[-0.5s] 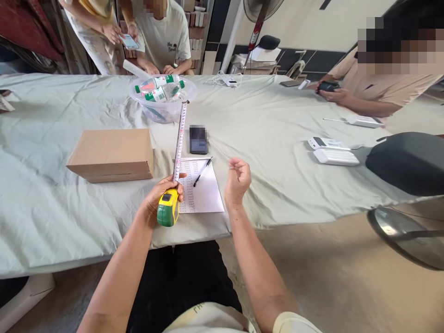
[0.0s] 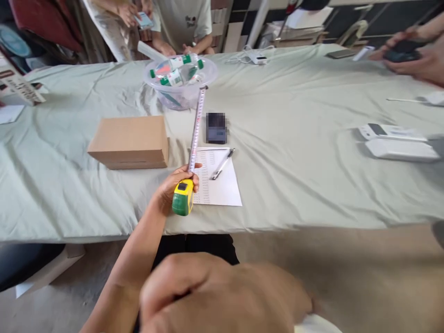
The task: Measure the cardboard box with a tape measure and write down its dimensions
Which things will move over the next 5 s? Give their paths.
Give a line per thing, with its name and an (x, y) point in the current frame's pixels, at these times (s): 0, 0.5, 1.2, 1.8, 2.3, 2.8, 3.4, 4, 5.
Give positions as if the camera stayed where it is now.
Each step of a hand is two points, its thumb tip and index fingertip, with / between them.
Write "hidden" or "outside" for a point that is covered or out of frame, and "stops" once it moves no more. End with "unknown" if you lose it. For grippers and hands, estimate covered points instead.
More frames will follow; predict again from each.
yellow and green tape measure: (183, 196) (174, 205) (106, 201) (93, 283) (143, 277) (152, 278) (127, 281) (33, 264) (29, 254)
brown cardboard box: (130, 142) (130, 142) (133, 145) (137, 162) (145, 153) (145, 152) (152, 159) (150, 170) (157, 166)
left hand: (195, 175)/(200, 167) (179, 176)/(185, 169) (108, 176)/(103, 175) (95, 233)/(99, 207) (147, 236)/(158, 228) (152, 235)/(159, 228) (136, 241)/(147, 238) (83, 212)/(101, 196) (85, 217)/(101, 221)

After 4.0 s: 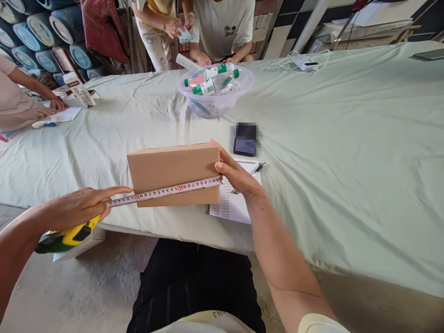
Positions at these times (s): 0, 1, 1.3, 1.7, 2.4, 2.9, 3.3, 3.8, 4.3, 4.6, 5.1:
yellow and green tape measure: (73, 235) (72, 227) (113, 252) (145, 267) (161, 261) (167, 254) (168, 253) (168, 246) (210, 200) (202, 195) (204, 197)
brown cardboard box: (175, 174) (183, 171) (186, 145) (183, 151) (199, 131) (188, 138) (190, 137) (175, 136) stops
black and clear pen: (255, 171) (255, 171) (255, 171) (255, 171) (255, 171) (255, 171) (255, 171) (255, 171) (255, 171) (252, 177) (249, 177)
left hand: (113, 201)/(128, 190) (114, 206)/(126, 212) (132, 220)/(144, 219) (159, 224)/(167, 222) (166, 221)/(173, 214) (170, 220)/(176, 211) (171, 218)/(177, 210) (173, 209)/(176, 204) (222, 179)/(228, 175) (217, 176)/(223, 171) (214, 178)/(221, 173)
right hand: (214, 163)/(211, 141) (218, 157)/(214, 142) (228, 144)/(213, 145) (219, 157)/(225, 131) (242, 140)/(238, 129) (239, 143)/(231, 130) (238, 143)/(233, 129) (206, 158)/(212, 137) (277, 163)/(266, 156) (267, 168)/(257, 162) (276, 177)/(270, 173)

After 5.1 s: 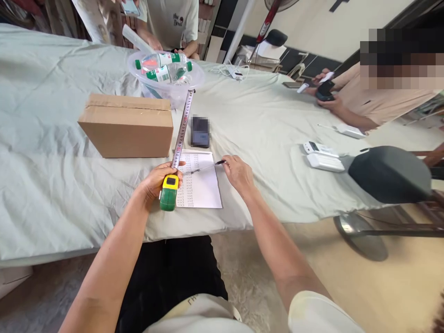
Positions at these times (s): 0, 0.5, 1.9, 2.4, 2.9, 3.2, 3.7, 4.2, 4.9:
black and clear pen: (208, 166) (223, 175) (215, 174) stops
right hand: (225, 164)/(220, 161) (202, 167)/(201, 169) (200, 168)/(200, 172) (199, 169)/(200, 173) (202, 168)/(201, 172) stops

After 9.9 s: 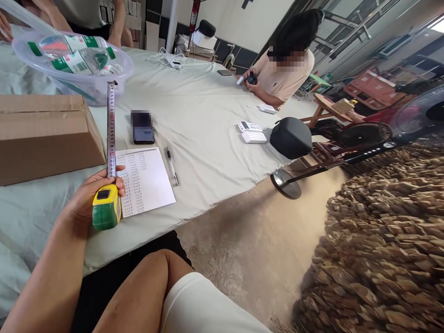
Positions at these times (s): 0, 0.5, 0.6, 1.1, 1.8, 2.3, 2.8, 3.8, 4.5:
yellow and green tape measure: (107, 205) (104, 210) (101, 214) (52, 267) (67, 319) (80, 314) (81, 324) outside outside
brown cardboard box: (47, 137) (47, 137) (47, 137) (47, 137) (52, 165) (52, 162) (43, 161) (40, 179) (44, 181)
left hand: (118, 182)/(124, 169) (115, 182)/(119, 172) (110, 182)/(116, 173) (54, 212)/(66, 200) (57, 271)/(78, 257) (65, 269)/(81, 252) (63, 277)/(82, 257) outside outside

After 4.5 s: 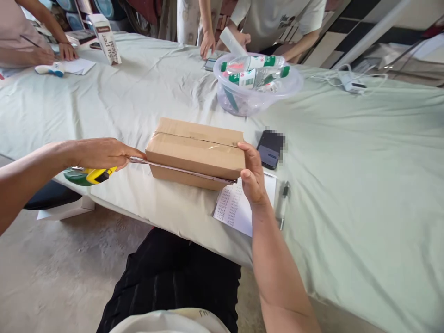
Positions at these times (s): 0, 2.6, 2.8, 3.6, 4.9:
yellow and green tape measure: (90, 176) hidden hidden (139, 260) (143, 274)
brown cardboard box: (196, 154) (199, 136) (199, 136) (184, 144) (164, 156)
right hand: (243, 171)/(237, 145) (230, 157)/(234, 143) (224, 166)/(242, 135) (190, 189)/(224, 141) (182, 179)/(215, 150)

